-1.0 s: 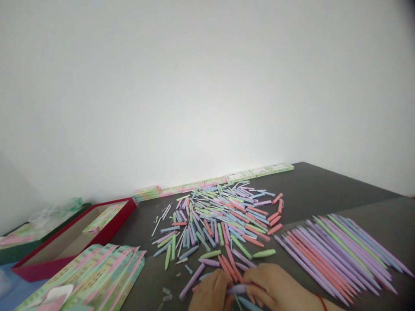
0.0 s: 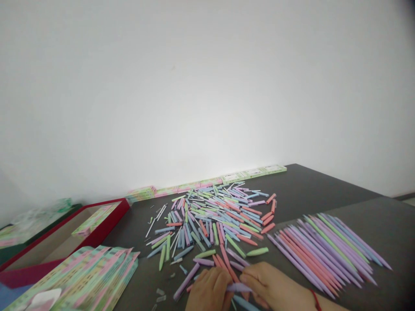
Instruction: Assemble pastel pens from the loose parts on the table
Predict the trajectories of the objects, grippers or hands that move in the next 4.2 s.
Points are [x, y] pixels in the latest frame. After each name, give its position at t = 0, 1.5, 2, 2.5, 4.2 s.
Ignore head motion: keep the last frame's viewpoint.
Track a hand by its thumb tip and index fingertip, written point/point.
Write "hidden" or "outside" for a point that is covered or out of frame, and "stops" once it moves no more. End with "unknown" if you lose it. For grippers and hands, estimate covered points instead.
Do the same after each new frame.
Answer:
purple pen: [238, 288] [238, 286] [270, 268] [290, 256] [288, 262]
left hand: [229, 289]/[229, 291] [228, 290]/[224, 272] unknown
right hand: [243, 281]/[249, 301] [253, 291]/[258, 306] unknown

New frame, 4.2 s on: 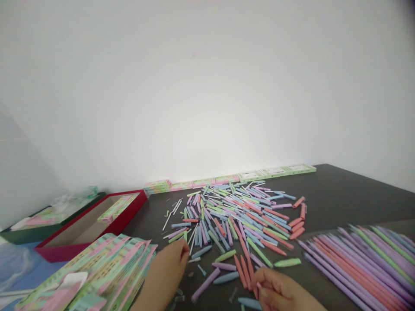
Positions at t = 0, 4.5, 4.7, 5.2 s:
thin white pen refill: hidden [252, 288] [264, 250] [263, 252]
left hand: [187, 257]/[191, 264] [242, 286]/[243, 274] [229, 276]/[240, 276] [228, 255]/[236, 258]
right hand: [252, 286]/[252, 294] [256, 280]/[256, 288] [265, 249]/[266, 260] [262, 248]/[263, 257]

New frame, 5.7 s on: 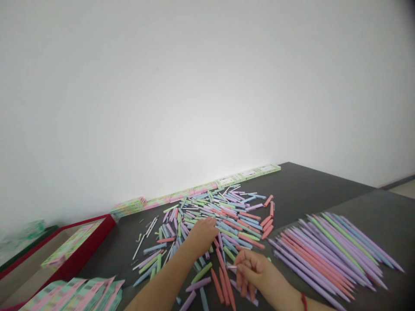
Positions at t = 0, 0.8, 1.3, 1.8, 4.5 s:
thin white pen refill: [233, 267] [233, 277] [232, 285] [233, 277] hidden
pink pen barrel: hidden [207, 285] [203, 289] [198, 292] outside
left hand: [213, 234]/[216, 239] [211, 289]/[208, 285] unknown
right hand: [232, 265]/[236, 270] [232, 274]/[235, 282] [231, 282]/[234, 289] [230, 273]/[233, 283] [237, 251]/[238, 255]

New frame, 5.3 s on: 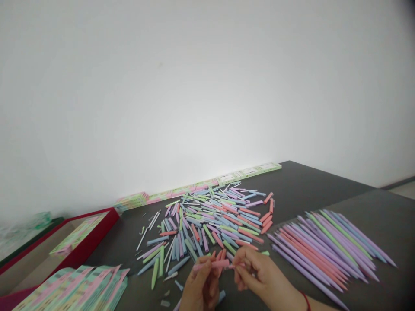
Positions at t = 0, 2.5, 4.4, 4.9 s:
right hand: [235, 266]/[236, 272] [208, 234]/[206, 234] unknown

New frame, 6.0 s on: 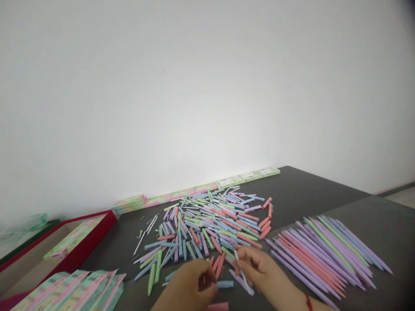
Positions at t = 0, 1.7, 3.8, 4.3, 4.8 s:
thin white pen refill: [242, 271] [231, 288] hidden [225, 282] hidden
pink pen barrel: [217, 307] hidden hidden [218, 302] outside
pink pen top half: hidden hidden hidden [224, 252] outside
left hand: [214, 288]/[216, 287] [228, 301]/[225, 291] unknown
right hand: [234, 262]/[239, 276] [228, 285]/[232, 287] [217, 248]/[221, 246] [231, 256]/[229, 256] outside

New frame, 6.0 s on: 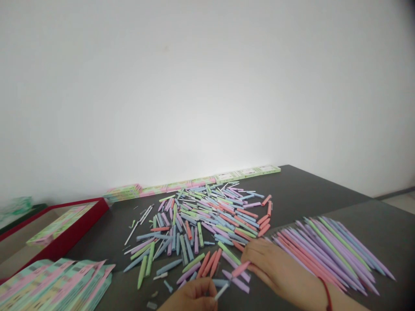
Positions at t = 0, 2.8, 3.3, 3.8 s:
thin white pen refill: [222, 291] hidden hidden [221, 278]
pink pen top half: [241, 270] [228, 238] [244, 252] [238, 259]
right hand: [246, 267]/[243, 271] [230, 240]/[227, 242] [243, 246]/[248, 260] [239, 257]/[239, 265]

